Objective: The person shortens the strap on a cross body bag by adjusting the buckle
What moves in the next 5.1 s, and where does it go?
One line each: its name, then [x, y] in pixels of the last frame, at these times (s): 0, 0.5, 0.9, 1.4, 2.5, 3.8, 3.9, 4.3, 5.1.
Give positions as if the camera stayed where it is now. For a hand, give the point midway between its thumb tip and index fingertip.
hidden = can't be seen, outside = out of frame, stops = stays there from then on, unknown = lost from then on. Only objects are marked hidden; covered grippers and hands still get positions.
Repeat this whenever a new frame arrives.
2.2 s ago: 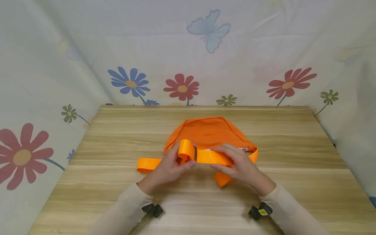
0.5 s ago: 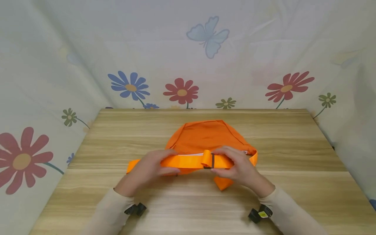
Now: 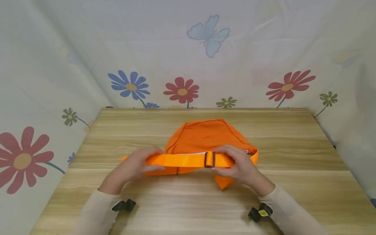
left hand: [162, 161] [169, 163] [198, 161] [196, 160] [200, 158] [200, 157] [199, 158] [192, 156] [195, 157]
right hand: [209, 160] [208, 159] [205, 160] [210, 159] [206, 161] [200, 160] [202, 160] [213, 161] [205, 163]

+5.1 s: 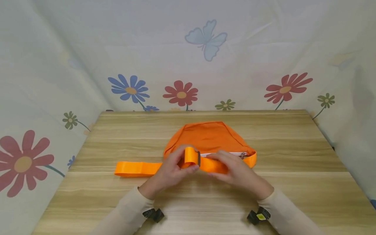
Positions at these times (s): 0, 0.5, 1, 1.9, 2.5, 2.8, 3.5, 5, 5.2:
left hand: [194, 159] [194, 159] [196, 161] [183, 165] [165, 166] [179, 166] [197, 161] [196, 157] [197, 157]

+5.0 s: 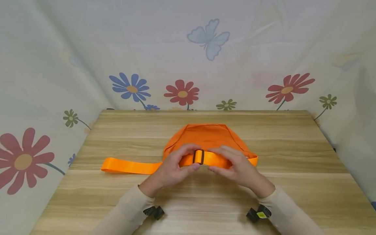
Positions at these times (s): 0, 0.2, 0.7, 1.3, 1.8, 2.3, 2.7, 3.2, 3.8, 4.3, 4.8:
left hand: [197, 156] [197, 157] [198, 158] [195, 155] [196, 156] [194, 154] [196, 158] [196, 162] [191, 162] [173, 161] [171, 163]

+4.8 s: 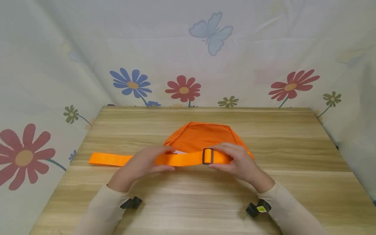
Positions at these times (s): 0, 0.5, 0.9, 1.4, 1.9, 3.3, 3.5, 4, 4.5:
left hand: [172, 160] [204, 158] [202, 155] [201, 157] [203, 156] [202, 156] [201, 154] [201, 159] [199, 161]
right hand: [205, 157] [208, 158] [213, 159] [208, 160] [205, 159] [207, 157] [209, 157] [204, 160] [206, 162]

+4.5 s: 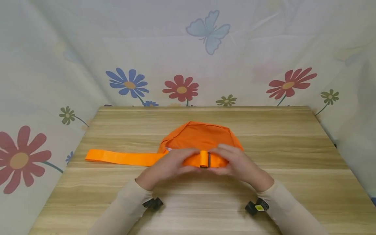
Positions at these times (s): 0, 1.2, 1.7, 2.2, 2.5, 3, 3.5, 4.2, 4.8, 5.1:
left hand: [197, 161] [185, 158] [193, 156] [191, 157] [188, 155] [184, 154] [176, 153] [164, 152] [155, 153] [149, 154]
right hand: [204, 161] [207, 159] [206, 155] [208, 157] [215, 155] [226, 153] [240, 152] [257, 147] [272, 144] [280, 140]

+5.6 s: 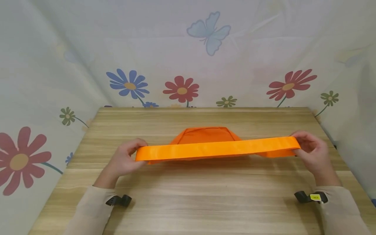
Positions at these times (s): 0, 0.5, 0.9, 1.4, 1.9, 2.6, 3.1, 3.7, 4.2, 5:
left hand: [146, 154] [147, 155] [146, 155] [143, 157] [144, 150] [151, 164] [157, 172] [152, 161] [159, 161] [153, 159]
right hand: [283, 140] [282, 143] [281, 146] [279, 151] [275, 150] [262, 165] [260, 164] [260, 156] [260, 155] [261, 159]

